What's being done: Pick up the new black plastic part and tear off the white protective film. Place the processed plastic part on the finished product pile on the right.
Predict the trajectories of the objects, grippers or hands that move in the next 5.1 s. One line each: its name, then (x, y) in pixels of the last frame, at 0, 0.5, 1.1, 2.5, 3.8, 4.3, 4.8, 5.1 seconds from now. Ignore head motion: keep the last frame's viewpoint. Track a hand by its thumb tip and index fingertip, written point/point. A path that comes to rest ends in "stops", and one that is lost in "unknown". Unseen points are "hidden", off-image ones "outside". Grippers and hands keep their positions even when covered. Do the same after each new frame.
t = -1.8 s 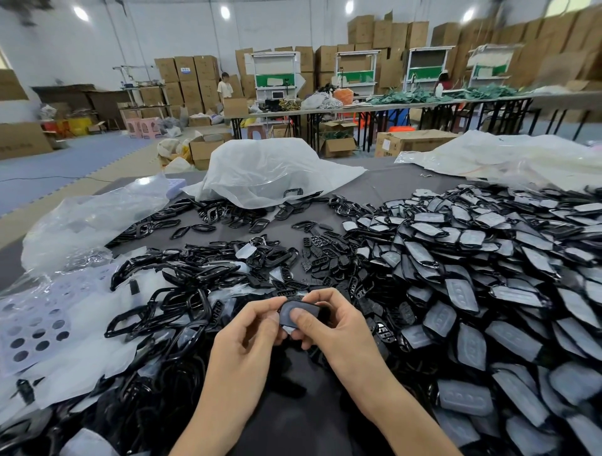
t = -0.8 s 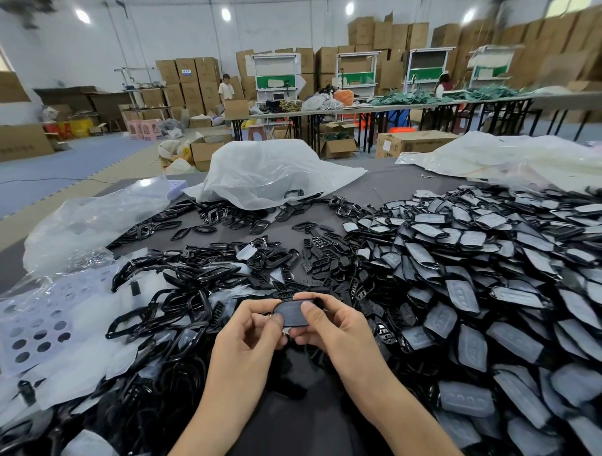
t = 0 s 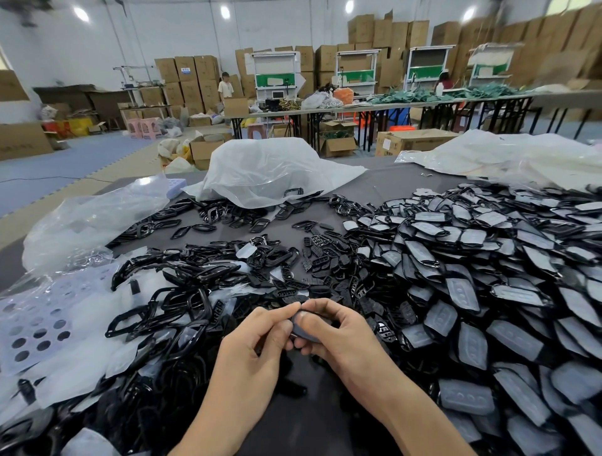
black key fob shell with film: (306, 325) (317, 316) (308, 326) hidden hidden hidden hidden hidden
black key fob shell: hidden hidden hidden hidden (256, 267) (336, 302) (301, 315) (292, 320)
translucent white film piece: hidden hidden hidden (297, 317) (288, 329) (288, 329) hidden hidden
left hand: (287, 323)/(304, 307) (309, 350)/(333, 335) (294, 320)/(301, 311) (279, 330)/(273, 327) (252, 307)/(254, 280) (272, 311)/(273, 300) (289, 321)/(292, 310) (290, 322)/(291, 310)
right hand: (293, 319)/(294, 314) (308, 305)/(322, 312) (292, 308)/(300, 315) (299, 311)/(302, 285) (269, 271)/(262, 259) (336, 287)/(333, 267) (307, 293)/(281, 299) (303, 298)/(274, 303)

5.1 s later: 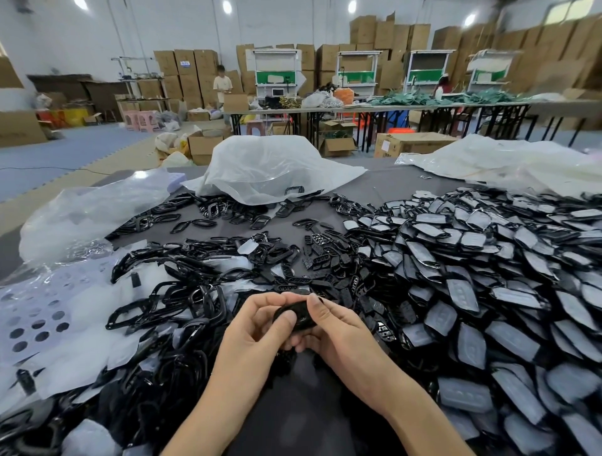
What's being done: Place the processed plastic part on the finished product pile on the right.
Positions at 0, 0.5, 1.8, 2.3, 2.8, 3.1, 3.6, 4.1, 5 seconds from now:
black key fob shell: (296, 316) (290, 319) (320, 287) (312, 290) (306, 294) (324, 287) (300, 312) (296, 307) (300, 314)
translucent white film piece: hidden hidden (295, 315) (299, 315) (301, 327) (291, 319) (288, 311) (294, 307) (298, 314)
left hand: (294, 318)/(295, 306) (286, 322)/(289, 308) (288, 314)/(297, 313) (293, 320)/(293, 313) (297, 317)/(308, 312) (279, 310)/(284, 306) (275, 307)/(277, 307) (282, 308)/(286, 297) (284, 318)/(293, 309)
right hand: (308, 294)/(278, 299) (296, 313)/(286, 307) (322, 286)/(321, 284) (317, 292)/(312, 287) (310, 296)/(306, 290) (325, 290)/(325, 286) (288, 310)/(291, 305) (300, 302)/(296, 296) (300, 308)/(300, 305)

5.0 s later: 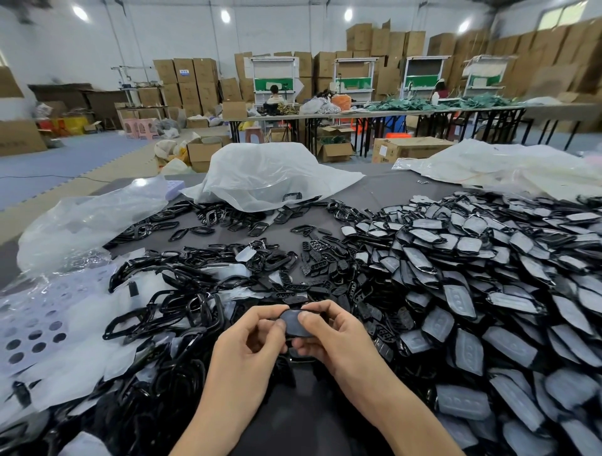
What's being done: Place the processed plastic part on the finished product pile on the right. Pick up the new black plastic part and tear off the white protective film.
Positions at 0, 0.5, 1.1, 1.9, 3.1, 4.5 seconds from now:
black key fob shell: (297, 322) (309, 328) (319, 320) (295, 326) hidden hidden
translucent white film piece: (295, 322) (307, 329) (318, 320) (294, 326) hidden hidden
left hand: (281, 326)/(290, 317) (284, 326)/(301, 309) (305, 348)/(330, 340) (276, 320)/(284, 320) (303, 361)/(289, 335) (270, 311)/(285, 316)
right hand: (297, 316)/(297, 313) (302, 316)/(313, 322) (308, 306)/(329, 315) (301, 333)/(287, 308) (420, 235)/(434, 211) (313, 274)/(308, 259)

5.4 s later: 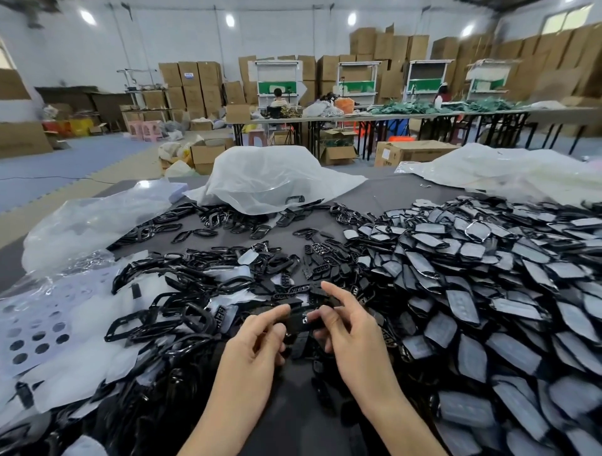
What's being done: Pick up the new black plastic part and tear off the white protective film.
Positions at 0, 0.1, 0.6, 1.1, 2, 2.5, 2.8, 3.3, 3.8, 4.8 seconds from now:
black key fob shell: (303, 321) (301, 322) (295, 329) (324, 307) (309, 309) (299, 313) (322, 297) (328, 295) (309, 305) (298, 323)
translucent white film piece: hidden hidden hidden hidden (261, 303) (275, 315) (258, 280) hidden hidden hidden
translucent white film piece: hidden hidden hidden hidden (282, 370) (282, 370) (282, 370) (283, 374) (291, 327) (288, 328)
left hand: (281, 328)/(294, 313) (286, 328)/(289, 319) (279, 331)/(283, 316) (240, 294)/(237, 287) (256, 312)/(258, 317) (268, 322)/(270, 311) (254, 288)/(264, 272) (284, 367)/(286, 356) (292, 325)/(301, 325) (281, 318)/(281, 319)
right hand: (322, 306)/(315, 289) (315, 308)/(310, 301) (286, 330)/(292, 322) (322, 303)/(327, 302) (314, 306)/(313, 301) (302, 311)/(297, 306) (324, 299)/(322, 293) (329, 298)/(330, 292) (313, 307)/(309, 300) (292, 322)/(297, 318)

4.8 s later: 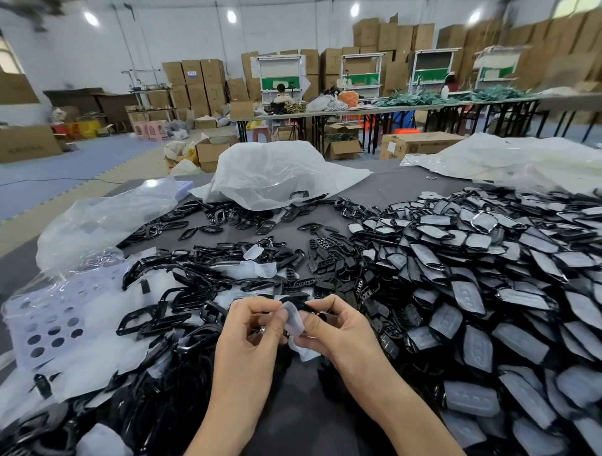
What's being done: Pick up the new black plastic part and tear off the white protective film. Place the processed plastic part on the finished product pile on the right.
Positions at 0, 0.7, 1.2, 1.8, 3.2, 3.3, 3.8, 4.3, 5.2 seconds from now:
black key fob shell: (303, 315) (296, 313) (295, 314) (309, 326) (322, 319) (320, 321) (323, 320) (320, 317) (299, 319)
translucent white film piece: (293, 320) (295, 313) (294, 314) (308, 326) (323, 319) (321, 321) (324, 320) (320, 317) (298, 319)
left hand: (286, 311)/(286, 312) (276, 313)/(286, 303) (280, 315)/(289, 308) (291, 323)/(308, 308) (301, 347)/(320, 327) (306, 351)/(326, 341) (299, 344)/(318, 312) (311, 353)/(335, 341) (279, 318)/(294, 312)
right hand: (297, 314)/(303, 310) (297, 315)/(299, 306) (304, 308)/(298, 302) (297, 316)/(301, 316) (314, 304)/(332, 314) (313, 306)/(332, 317) (316, 303)/(330, 313) (315, 304)/(328, 314) (309, 313)/(303, 313)

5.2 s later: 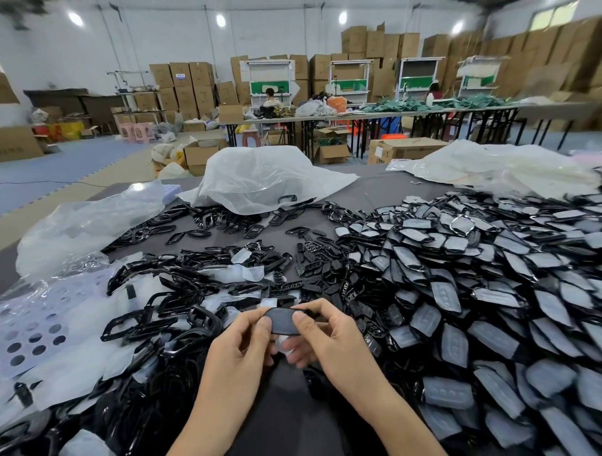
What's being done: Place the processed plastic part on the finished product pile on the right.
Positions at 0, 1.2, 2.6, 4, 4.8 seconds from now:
black key fob shell: hidden hidden hidden (298, 300) (268, 316)
left hand: (265, 321)/(279, 314) (252, 334)/(248, 323) (187, 310)/(188, 306) (269, 321)/(276, 314) (268, 321)/(259, 294)
right hand: (294, 315)/(289, 315) (276, 332)/(283, 316) (218, 321)/(222, 301) (301, 295)/(292, 300) (277, 320)/(261, 304)

